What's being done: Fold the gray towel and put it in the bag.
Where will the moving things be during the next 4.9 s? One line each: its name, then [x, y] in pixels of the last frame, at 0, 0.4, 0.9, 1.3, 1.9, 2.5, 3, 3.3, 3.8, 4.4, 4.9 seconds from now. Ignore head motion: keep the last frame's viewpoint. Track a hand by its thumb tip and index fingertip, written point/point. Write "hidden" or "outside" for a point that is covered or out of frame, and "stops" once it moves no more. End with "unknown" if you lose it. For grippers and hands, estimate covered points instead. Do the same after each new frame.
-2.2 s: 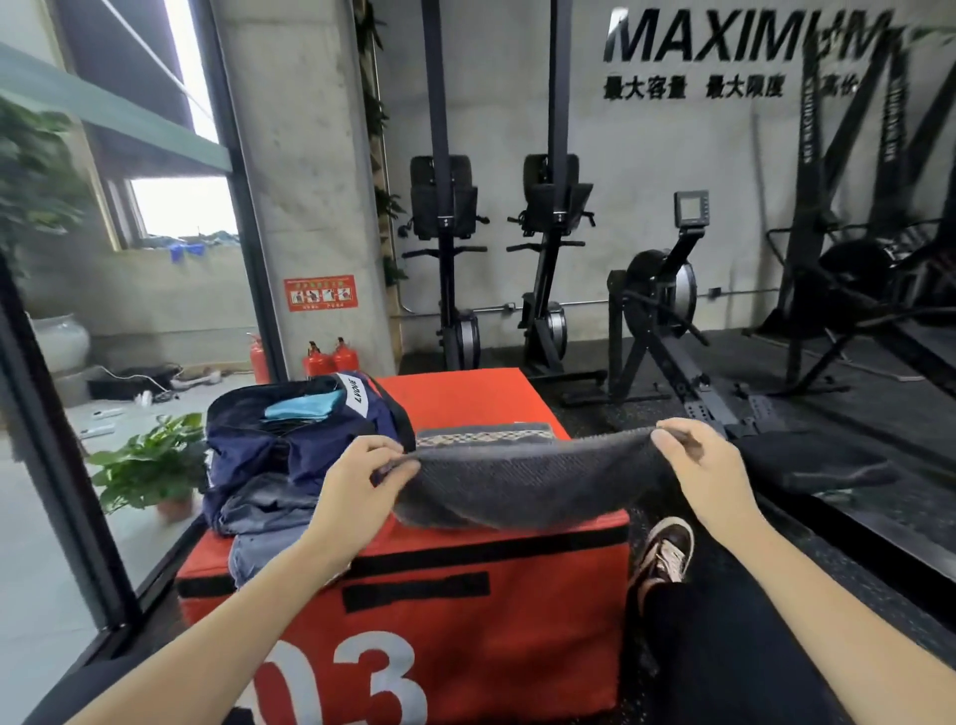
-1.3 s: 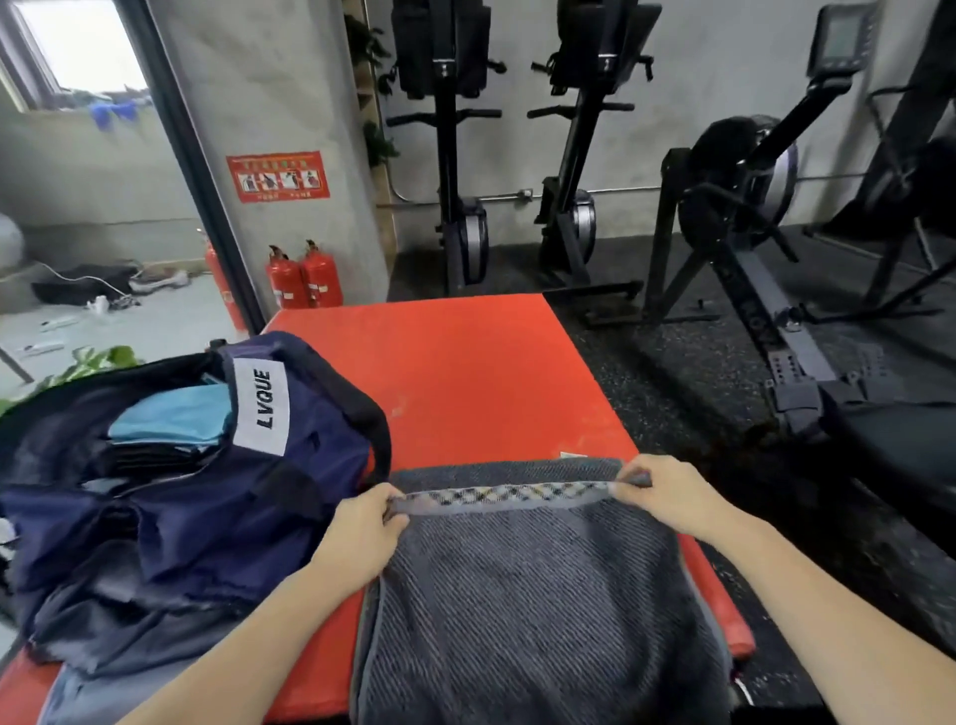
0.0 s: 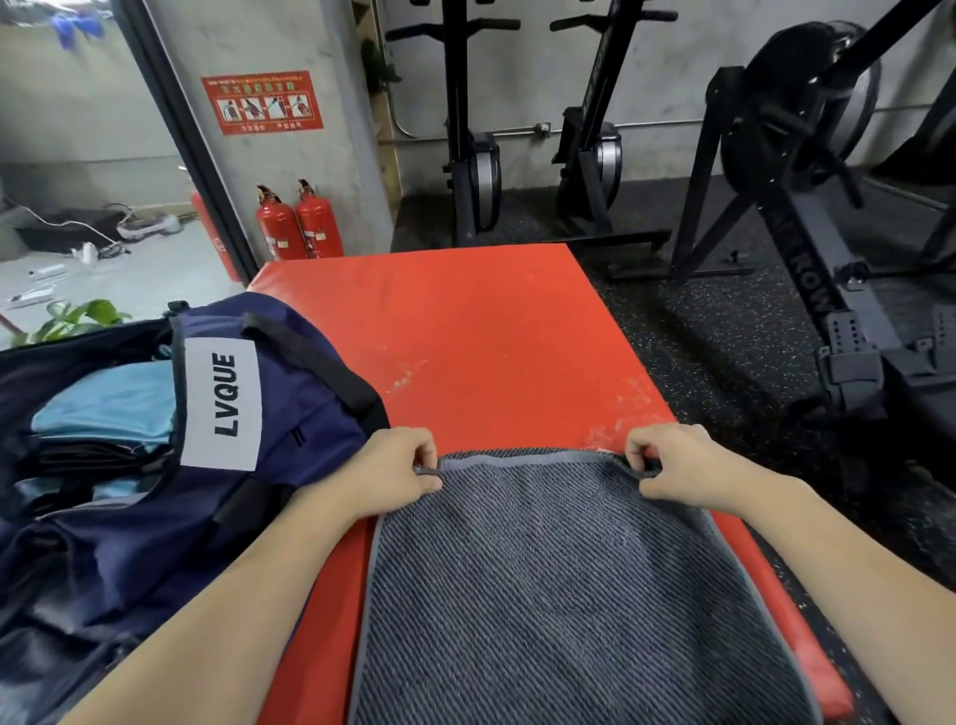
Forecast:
gray towel: [556, 590] [557, 588] [558, 575] [572, 576] [671, 399] [615, 487] [561, 541] [566, 552] [555, 554] [586, 512] [586, 503]
left hand: [439, 483]/[429, 472] [440, 476]/[428, 466] [419, 430]/[402, 436] [410, 422]/[387, 424] [257, 134]/[240, 50] [343, 189]/[368, 139] [398, 459]/[422, 450] [385, 549]/[410, 538] [397, 623]/[407, 611] [418, 523]/[433, 494] [457, 530]/[462, 478]
right hand: [648, 486]/[643, 476] [643, 484]/[645, 474] [663, 416]/[665, 423] [715, 388]/[711, 391] outside [929, 152]/outside [715, 461]/[696, 449] [736, 544]/[712, 529] [738, 636]/[718, 616] [763, 633]/[732, 604] [567, 648]/[555, 601]

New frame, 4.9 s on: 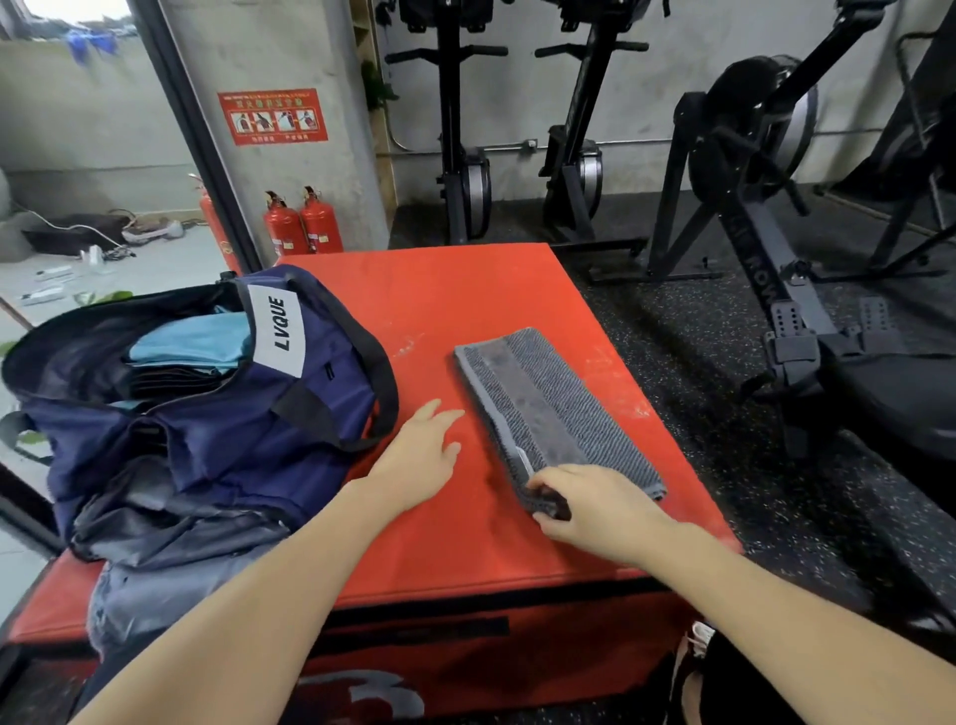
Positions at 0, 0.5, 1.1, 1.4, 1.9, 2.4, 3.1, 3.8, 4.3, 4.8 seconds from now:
gray towel: [550, 414] [516, 428] [518, 430] [518, 430] [520, 425] [530, 430] [545, 461] [541, 449] [542, 454] [533, 445]
left hand: [452, 444]/[456, 408] [445, 518]/[489, 471] [501, 556]/[497, 473] [494, 546]/[495, 475] [496, 558]/[498, 474] [480, 510]/[504, 492] [488, 428]/[489, 431] [491, 417]/[494, 413] [500, 415]/[512, 399] [524, 421]/[531, 401]
right hand: [535, 515]/[527, 488] [546, 523]/[546, 503] [579, 508]/[574, 507] [579, 499]/[571, 491] [567, 489]/[563, 478] [581, 472]/[585, 468] [575, 397]/[578, 407] [560, 392]/[576, 404] [559, 402]/[600, 417] [552, 418]/[543, 399]

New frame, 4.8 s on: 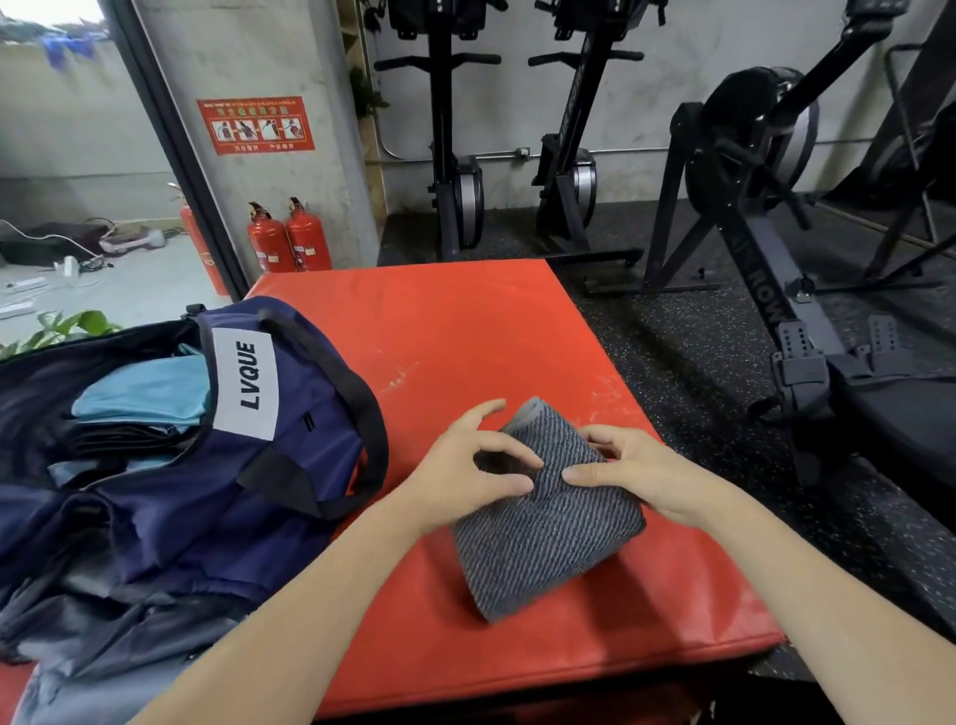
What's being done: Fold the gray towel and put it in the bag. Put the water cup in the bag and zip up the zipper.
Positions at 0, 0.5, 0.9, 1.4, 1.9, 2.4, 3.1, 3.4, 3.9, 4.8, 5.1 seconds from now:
gray towel: [545, 511] [504, 534] [477, 488] [268, 419] [176, 394] [228, 382] [236, 348] [313, 300] [457, 342] [448, 336] [448, 336]
navy duffel bag: [172, 478] [172, 478] [172, 478] [172, 478] [172, 478] [172, 478] [243, 428] [342, 382] [476, 437] [421, 410] [421, 410]
left hand: [534, 484]/[542, 461] [478, 478]/[496, 470] [422, 497]/[426, 444] [98, 442]/[71, 391] [21, 378]/[27, 336] [114, 368]/[127, 352] [104, 337]/[65, 321] [195, 328]/[151, 300] [449, 342]/[348, 319] outside/[883, 566] outside/[944, 698]
right hand: [566, 478]/[555, 453] [550, 527]/[539, 502] [523, 444]/[537, 435] [234, 429]/[232, 419] [98, 362]/[123, 360] [168, 340]/[236, 341] [212, 261]/[268, 247] [329, 184]/[361, 175] [485, 312]/[493, 287] [951, 652]/[945, 658] outside

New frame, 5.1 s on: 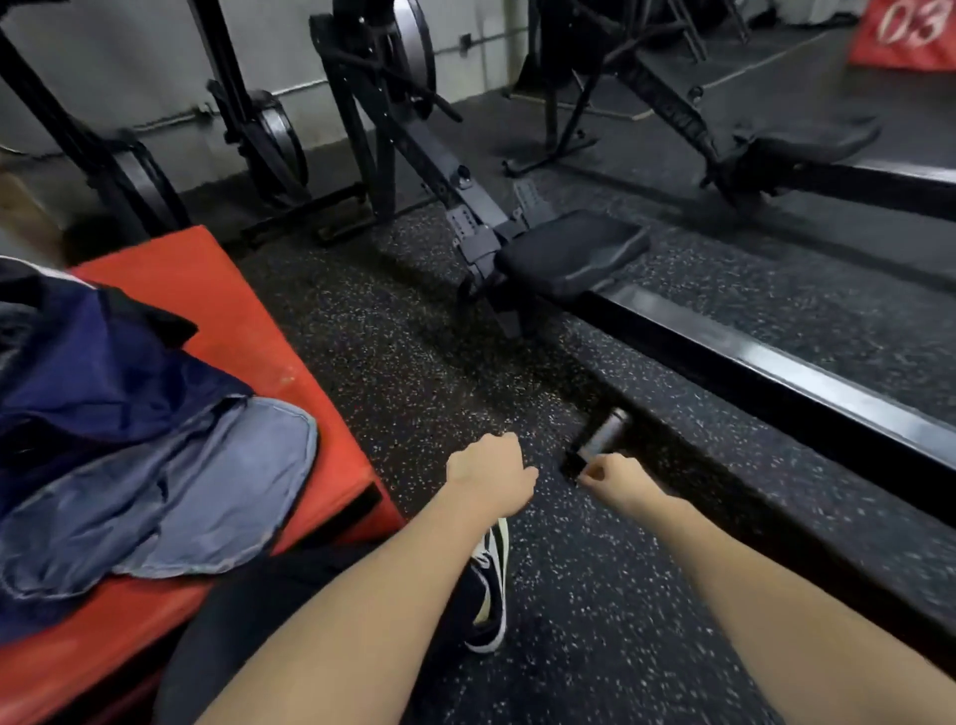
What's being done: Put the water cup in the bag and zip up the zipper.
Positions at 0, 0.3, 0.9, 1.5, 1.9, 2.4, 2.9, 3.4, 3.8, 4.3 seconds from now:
gray towel: [9, 332] [9, 332] [9, 332] [9, 332] [9, 332] [9, 332] [9, 332] outside hidden hidden
navy duffel bag: [75, 411] [75, 411] [75, 411] [75, 411] [75, 411] [75, 411] [75, 411] [80, 433] [34, 414] [44, 400]
black water bottle: [597, 441] [597, 441] [598, 437] [549, 391] [315, 302] [89, 426] [134, 411] [83, 433] outside [33, 398]
left hand: [534, 465]/[508, 455] [551, 480]/[527, 471] [546, 460]/[530, 456] [507, 410]/[485, 407] [338, 340]/[312, 339] [148, 471]/[78, 433] [9, 485]/[28, 438] outside outside outside
right hand: [579, 480]/[586, 491] [589, 482]/[603, 468] [569, 433]/[594, 463] [538, 429]/[549, 431] [322, 413]/[342, 361] [23, 541]/[121, 396] [92, 444]/[150, 348] [52, 485]/[94, 364] outside/[7, 366] outside/[36, 358]

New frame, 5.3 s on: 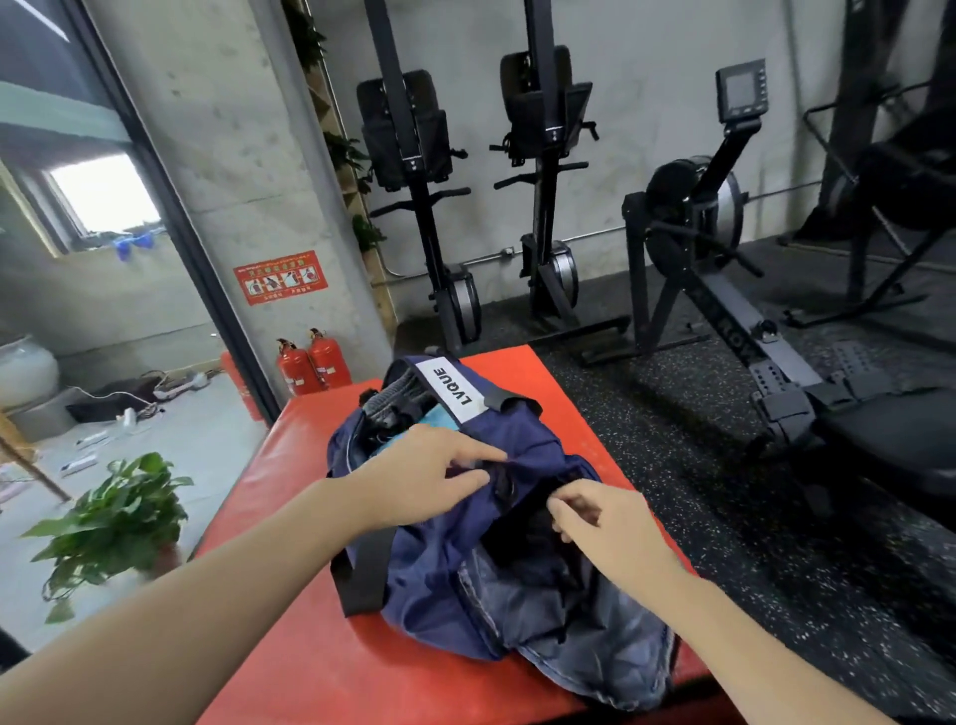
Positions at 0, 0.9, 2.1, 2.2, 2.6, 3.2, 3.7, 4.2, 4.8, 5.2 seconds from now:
navy duffel bag: [456, 501] [503, 494] [501, 487] [504, 484] [492, 480] [497, 474] [482, 459] [474, 463] [449, 487] [450, 499]
left hand: [482, 472]/[508, 454] [349, 393]/[365, 381] [356, 396]/[369, 376] [359, 396]/[370, 375] [341, 386]/[346, 392] [370, 392]/[374, 377] [367, 392]/[379, 367] [357, 393]/[371, 381] [403, 423]/[404, 412] [404, 430]/[424, 413]
right hand: [555, 508]/[552, 510] [357, 375]/[353, 379] [352, 374]/[350, 375] [352, 365]/[350, 369] [353, 366]/[351, 373] [354, 364]/[349, 371] [375, 365]/[366, 372] [413, 380]/[403, 388] [446, 406]/[436, 414] [458, 452]/[459, 450]

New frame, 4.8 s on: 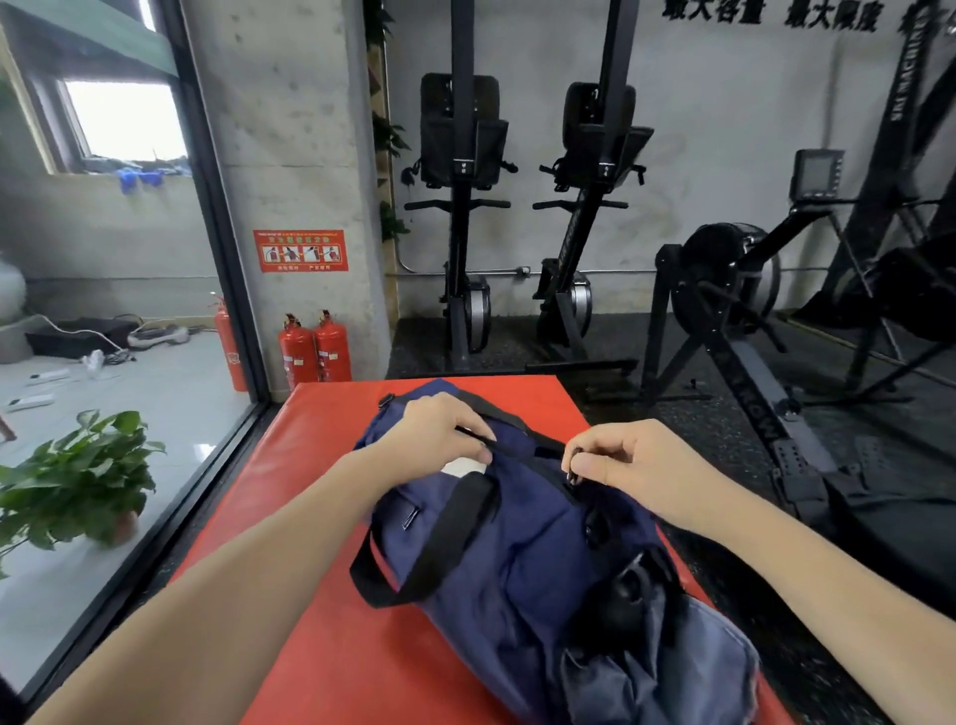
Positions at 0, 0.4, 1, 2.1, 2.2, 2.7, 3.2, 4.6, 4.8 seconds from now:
navy duffel bag: [515, 538] [519, 554] [531, 578] [556, 584] [550, 579] [555, 564] [556, 563] [554, 579] [551, 571]
black water bottle: [612, 610] [612, 610] outside [700, 653] [685, 640] [576, 569] [545, 557] hidden hidden
left hand: [489, 462]/[497, 453] [496, 473]/[519, 458] outside/[672, 722] [626, 585]/[627, 555] [623, 548]/[619, 520] [601, 501]/[616, 487] [590, 537]/[604, 517] [712, 723]/[726, 653] [633, 617]/[669, 574]
right hand: [570, 464]/[565, 475] [570, 517]/[573, 515] [666, 656]/[669, 659] [676, 709]/[743, 609] [668, 700]/[723, 597] [566, 602]/[595, 539] [524, 576]/[543, 546] [765, 607]/[702, 650] [704, 638]/[704, 630]

